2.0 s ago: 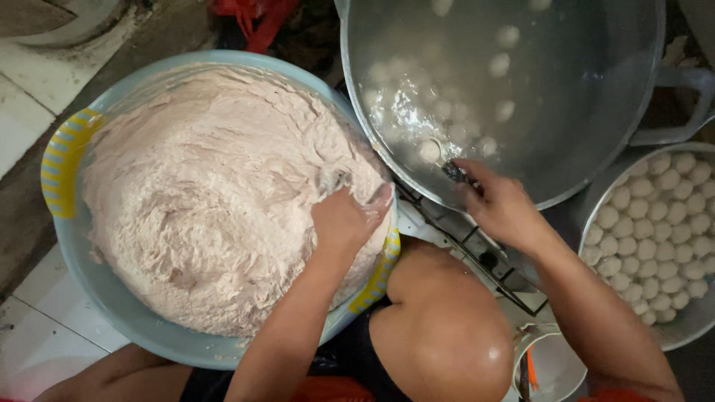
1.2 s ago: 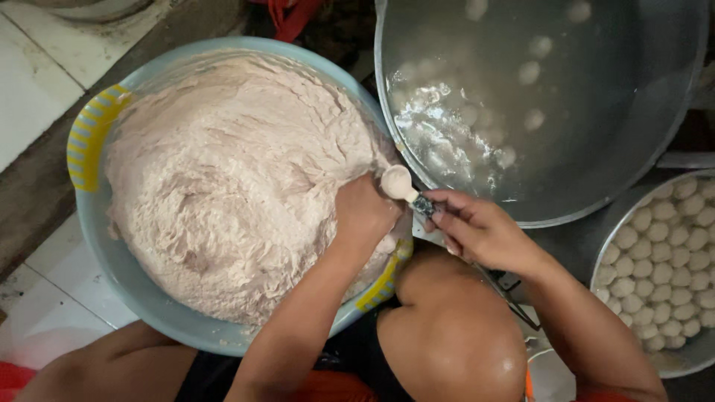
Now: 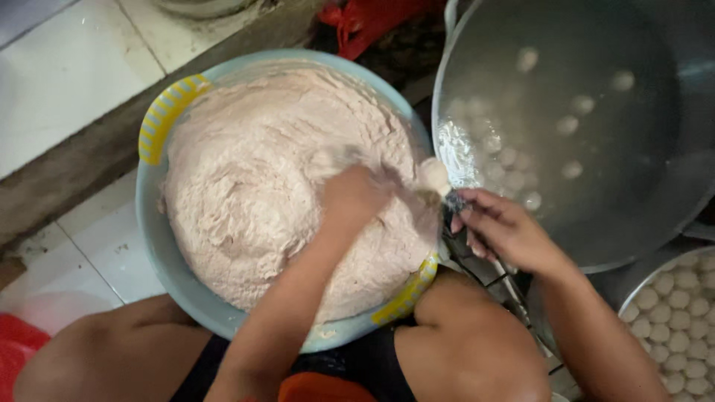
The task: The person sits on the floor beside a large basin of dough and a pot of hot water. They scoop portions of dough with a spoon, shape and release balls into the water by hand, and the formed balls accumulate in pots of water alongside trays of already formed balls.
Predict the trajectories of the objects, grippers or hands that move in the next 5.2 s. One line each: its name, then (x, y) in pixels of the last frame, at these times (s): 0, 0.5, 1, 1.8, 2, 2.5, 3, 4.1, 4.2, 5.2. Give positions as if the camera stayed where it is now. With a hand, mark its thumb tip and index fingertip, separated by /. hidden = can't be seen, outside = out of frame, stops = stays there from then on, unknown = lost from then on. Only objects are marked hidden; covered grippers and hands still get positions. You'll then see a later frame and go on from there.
metal spoon with black handle: (449, 195) (513, 110) (463, 192) (525, 134) (483, 174) (452, 202) (531, 145) (568, 126) (575, 149) (460, 216)
small pale dough ball: hidden hidden hidden hidden (409, 191) (434, 179) hidden hidden hidden hidden
left hand: (396, 175)/(368, 181) (421, 187)/(386, 192) (434, 177)/(427, 177) (433, 181)/(420, 183) (430, 185)/(428, 183) (426, 192)/(408, 192) (429, 184)/(422, 188) (149, 89)/(171, 95) (188, 40)/(209, 63) (439, 209)/(430, 199)
right hand: (467, 211)/(452, 195) (502, 122)/(519, 99) (482, 211)/(473, 194) (528, 160)/(529, 138) (501, 198)/(494, 175) (477, 221)/(466, 194) (528, 176)/(534, 152) (562, 143)/(575, 120) (566, 162)/(586, 139) (478, 245)/(475, 213)

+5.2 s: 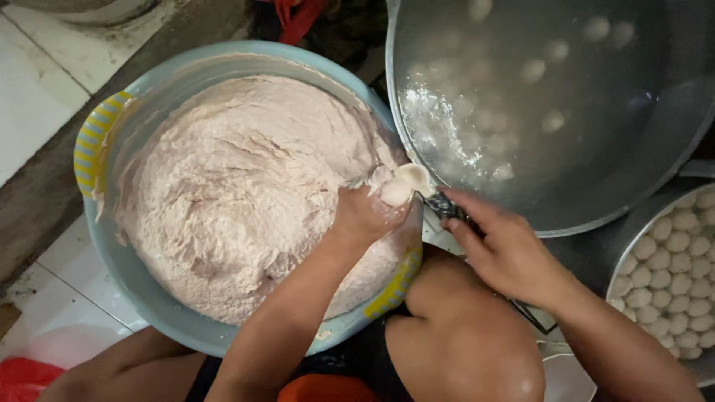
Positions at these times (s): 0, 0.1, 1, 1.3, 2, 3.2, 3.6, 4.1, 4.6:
metal spoon with black handle: (435, 199) (430, 202) (588, 64) (564, 114) (436, 204) (492, 136) (429, 205) (491, 150) (370, 193)
small pale dough ball: hidden hidden hidden hidden hidden (389, 196) (401, 190) (483, 122) hidden
left hand: (413, 193)/(402, 183) (414, 195)/(406, 183) (265, 13)/(267, 45) (252, 65)/(240, 37) (405, 201)/(400, 195) (411, 178)/(401, 190) (416, 196)/(405, 189) (401, 188)/(375, 199) (323, 191)/(310, 197)
right hand: (457, 228)/(450, 193) (448, 229)/(441, 191) (564, 79)/(579, 65) (558, 124)/(575, 100) (461, 235)/(450, 206) (498, 170)/(509, 151) (449, 231)/(441, 200) (499, 178)/(493, 154) (406, 225)/(388, 198)

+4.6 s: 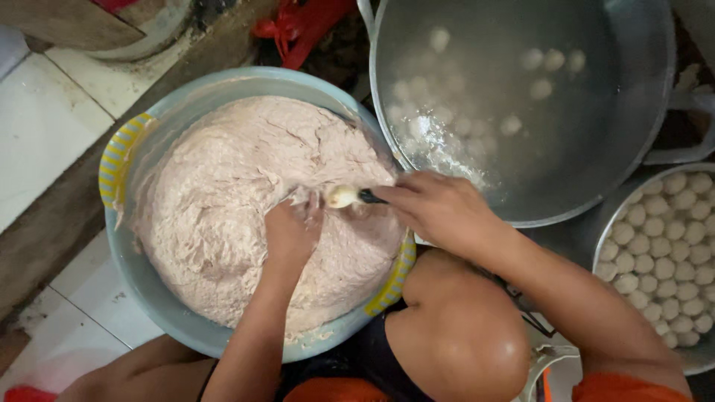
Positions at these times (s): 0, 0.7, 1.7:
metal spoon with black handle: (364, 195) (308, 116) (308, 116)
left hand: (321, 193)/(309, 200) (299, 239)/(281, 244) (273, 256)/(260, 239)
right hand: (394, 212)/(377, 188) (384, 173)/(375, 147) (441, 365)/(447, 371)

